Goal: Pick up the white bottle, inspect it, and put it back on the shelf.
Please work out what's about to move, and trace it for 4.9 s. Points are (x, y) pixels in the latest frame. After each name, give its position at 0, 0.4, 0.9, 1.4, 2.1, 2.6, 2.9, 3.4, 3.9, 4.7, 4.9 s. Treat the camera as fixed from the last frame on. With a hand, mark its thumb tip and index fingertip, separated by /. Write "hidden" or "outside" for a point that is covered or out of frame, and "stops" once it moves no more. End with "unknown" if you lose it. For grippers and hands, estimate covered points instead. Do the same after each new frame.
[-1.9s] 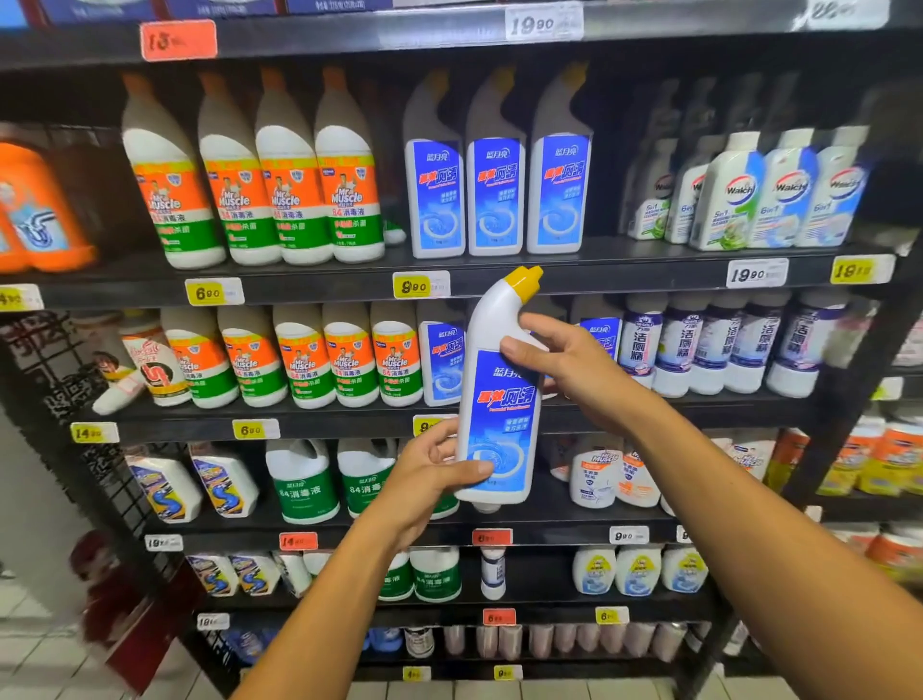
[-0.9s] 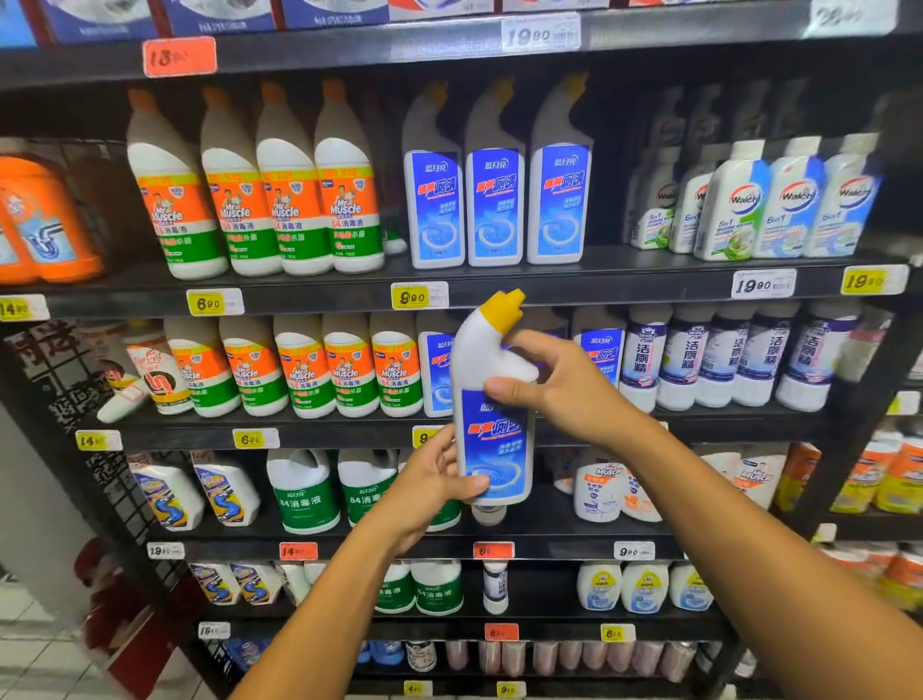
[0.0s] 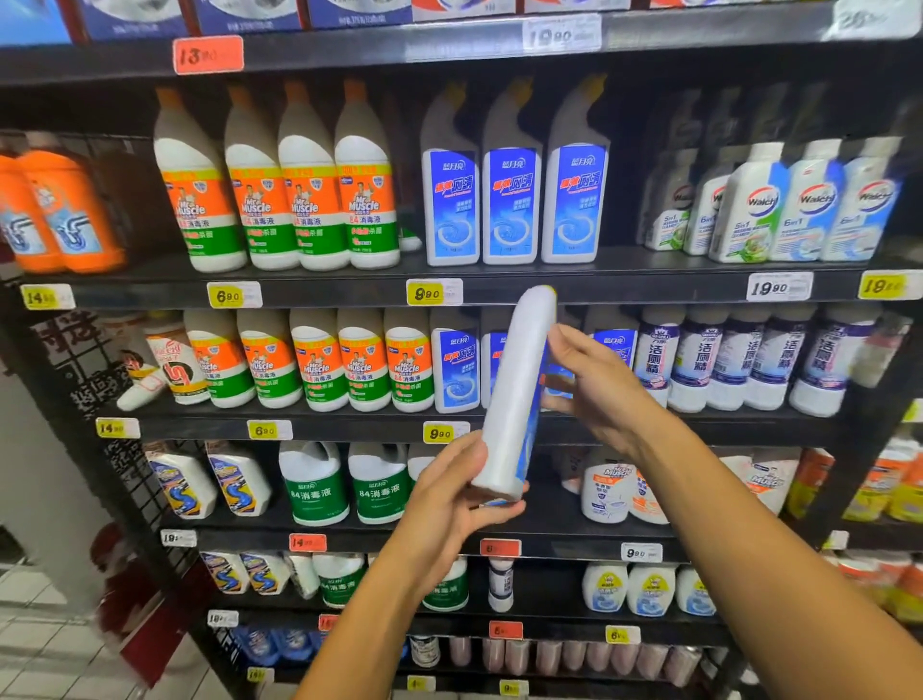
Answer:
white angled-neck toilet cleaner bottle with yellow cap: (516, 393) (519, 410) (523, 385) (531, 402) (512, 387) (515, 395) (545, 407) (544, 372) (541, 379) (524, 354) (517, 348)
left hand: (499, 451)/(500, 442) (503, 477)/(493, 451) (509, 464)/(493, 438) (514, 484)/(499, 451) (499, 459)/(501, 417) (506, 479)/(506, 427) (530, 500)/(530, 421) (531, 364)/(549, 379) (526, 456)/(528, 414) (491, 407)/(544, 412) (500, 409)/(521, 403)
right hand: (546, 330)/(528, 328) (524, 352)/(529, 340) (554, 331)/(539, 340) (560, 350)/(545, 354) (535, 412)/(538, 351) (540, 401)/(548, 346) (574, 323)/(568, 327) (552, 313)/(537, 333) (558, 301)/(552, 315) (565, 283)/(533, 286) (546, 279)/(524, 278)

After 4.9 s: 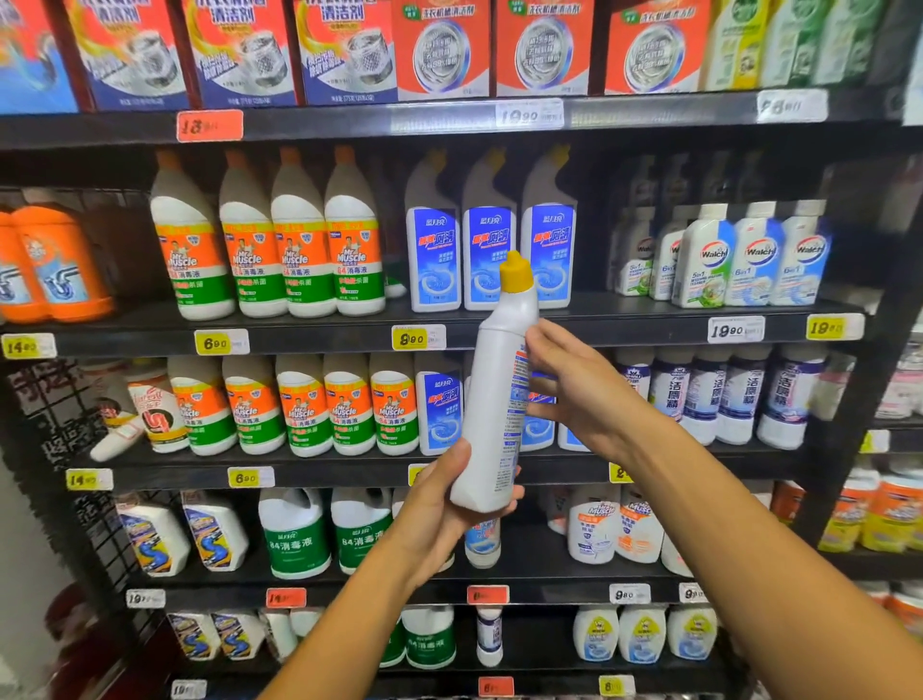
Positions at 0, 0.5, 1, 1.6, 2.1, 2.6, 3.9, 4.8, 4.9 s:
white angled-neck toilet cleaner bottle with yellow cap: (498, 393) (505, 398) (507, 403) (474, 389) (530, 351) (630, 254) (605, 234) stops
left hand: (483, 452)/(503, 444) (520, 474)/(496, 453) (488, 490)/(491, 463) (459, 482)/(446, 446) (518, 436)/(501, 410) (620, 305)/(610, 265) (581, 283)/(588, 271) (581, 287)/(585, 273) (573, 290)/(575, 276)
right hand: (522, 328)/(502, 327) (511, 338)/(502, 332) (546, 330)/(503, 333) (512, 339)/(495, 344) (553, 313)/(549, 305) (642, 213)/(640, 226) (660, 206)/(650, 188) (703, 246)/(716, 202) (702, 252)/(712, 199)

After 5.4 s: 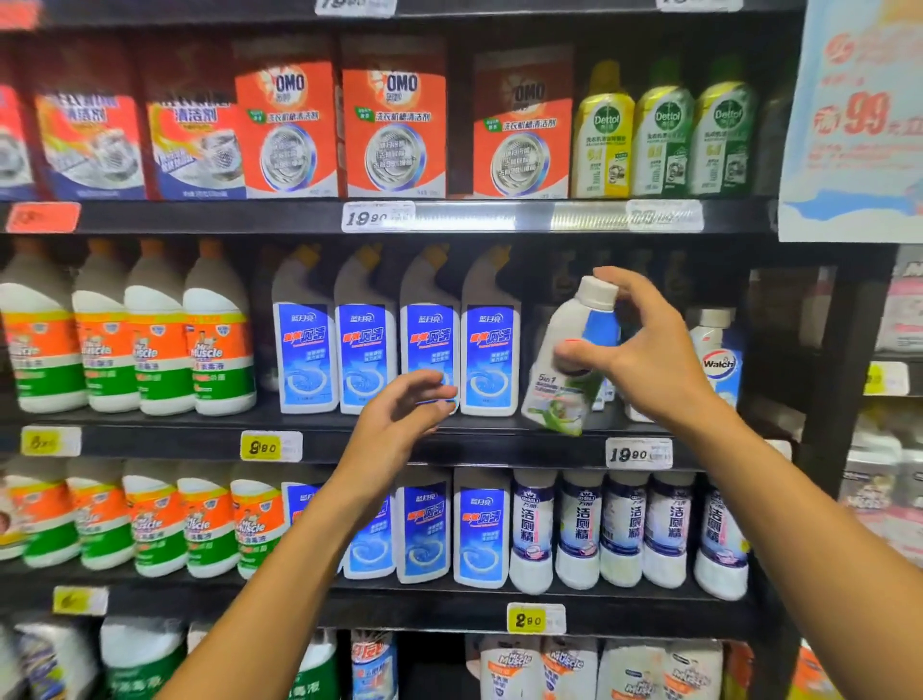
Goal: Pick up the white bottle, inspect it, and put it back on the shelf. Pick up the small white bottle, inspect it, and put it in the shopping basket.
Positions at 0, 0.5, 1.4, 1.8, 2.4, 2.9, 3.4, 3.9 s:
small white Walch bottle with green label: (573, 358) (433, 545) (416, 595) (449, 583) (465, 584) (495, 581) (516, 584) (201, 652)
left hand: (448, 406)/(448, 380) (427, 595)/(429, 527) (416, 654)/(416, 563) (445, 631)/(443, 549) (454, 633)/(450, 547) (488, 630)/(472, 543) (493, 643)/(475, 556) outside/(213, 613)
right hand: (553, 356)/(583, 284) (456, 438)/(442, 422) (443, 469)/(432, 433) (475, 457)/(458, 420) (493, 450)/(471, 409) (516, 446)/(495, 410) (537, 435)/(499, 416) (239, 532)/(221, 487)

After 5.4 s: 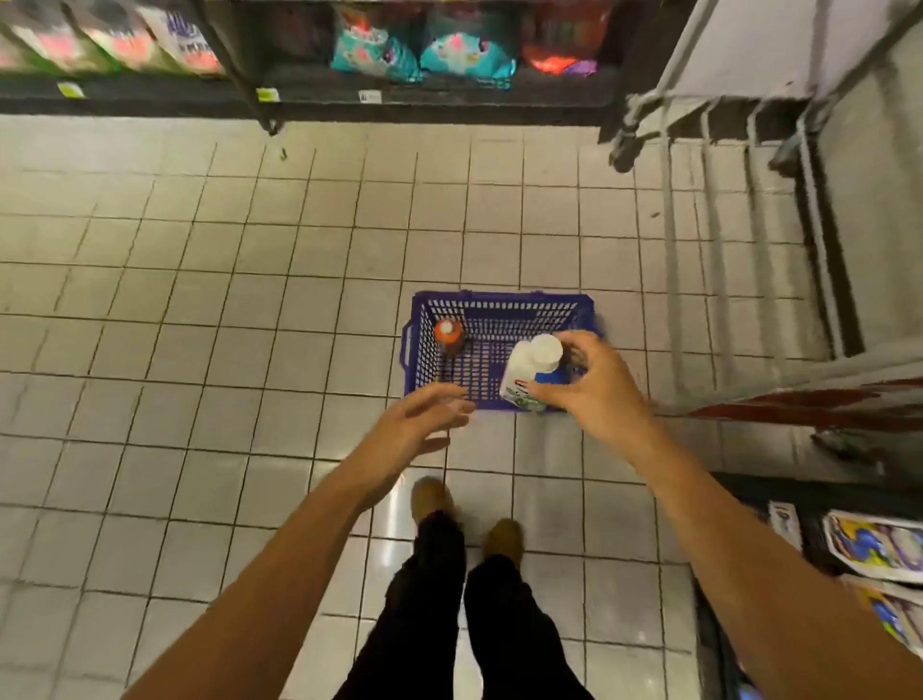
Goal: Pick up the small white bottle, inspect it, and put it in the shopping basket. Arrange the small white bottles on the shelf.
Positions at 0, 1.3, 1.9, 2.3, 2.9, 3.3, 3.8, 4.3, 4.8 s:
small white Walch bottle with green label: (532, 372) (475, 338) (475, 331) (475, 331) hidden hidden hidden hidden hidden
left hand: (457, 398)/(466, 389) (452, 361)/(454, 358) (459, 330)/(461, 323) (555, 340)/(560, 335) unknown
right hand: (522, 395)/(538, 350) (476, 349)/(476, 334) (533, 330)/(547, 318) (695, 424)/(708, 410) unknown

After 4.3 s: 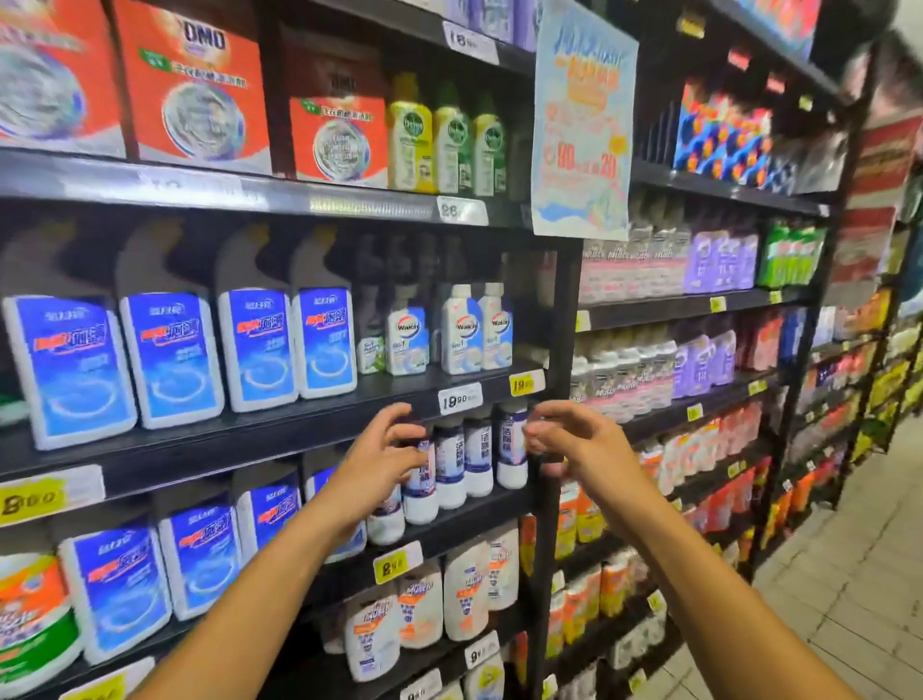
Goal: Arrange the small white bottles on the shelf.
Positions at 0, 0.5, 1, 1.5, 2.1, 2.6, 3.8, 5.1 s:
small white Walch bottle with blue label: (461, 331) (461, 331) (466, 327) (471, 337) (443, 368) (435, 362) (448, 344) (468, 312)
left hand: (427, 454)/(419, 412) (455, 350)/(430, 326) (467, 331)/(452, 314) (471, 348)/(458, 318) (439, 367)/(426, 354) (430, 362)/(414, 346) (436, 350)/(422, 319) (452, 348)/(440, 320)
right hand: (532, 431)/(531, 414) (505, 336)/(508, 317) (490, 315)/(500, 298) (461, 297)/(455, 280) (432, 318)/(420, 316) (420, 312)/(415, 310) (440, 329)/(428, 315) (460, 299)/(459, 288)

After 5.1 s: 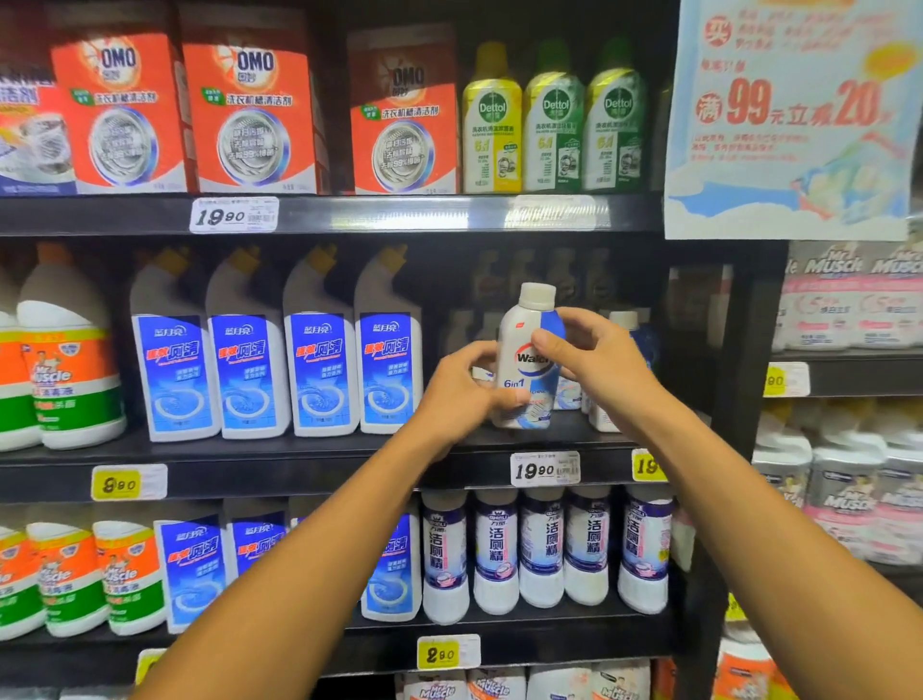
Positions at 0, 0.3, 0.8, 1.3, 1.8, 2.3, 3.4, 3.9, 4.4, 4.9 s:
small white Walch bottle with blue label: (526, 357) (569, 370) (566, 372) (574, 370) (559, 378) stops
small white Walch bottle with blue label: (620, 368) (620, 368) (620, 368) (620, 368) (622, 371) (588, 373) (459, 432) (492, 404) (480, 392) (482, 390)
left hand: (526, 401)/(517, 360) (555, 409)/(545, 376) (552, 410)/(540, 380) (547, 390)/(529, 357) (559, 401)/(554, 384) (587, 416)/(569, 376) (462, 467)/(457, 439) (503, 429)/(480, 422) (477, 427)/(482, 397) (488, 418)/(474, 388)
right hand: (537, 335)/(538, 320) (569, 360)/(576, 331) (571, 357)/(580, 327) (631, 355)/(651, 330) (616, 366)/(640, 345) (581, 369)/(604, 330) (464, 341)/(461, 341) (524, 335)/(507, 336) (476, 310)/(485, 304) (513, 324)/(505, 316)

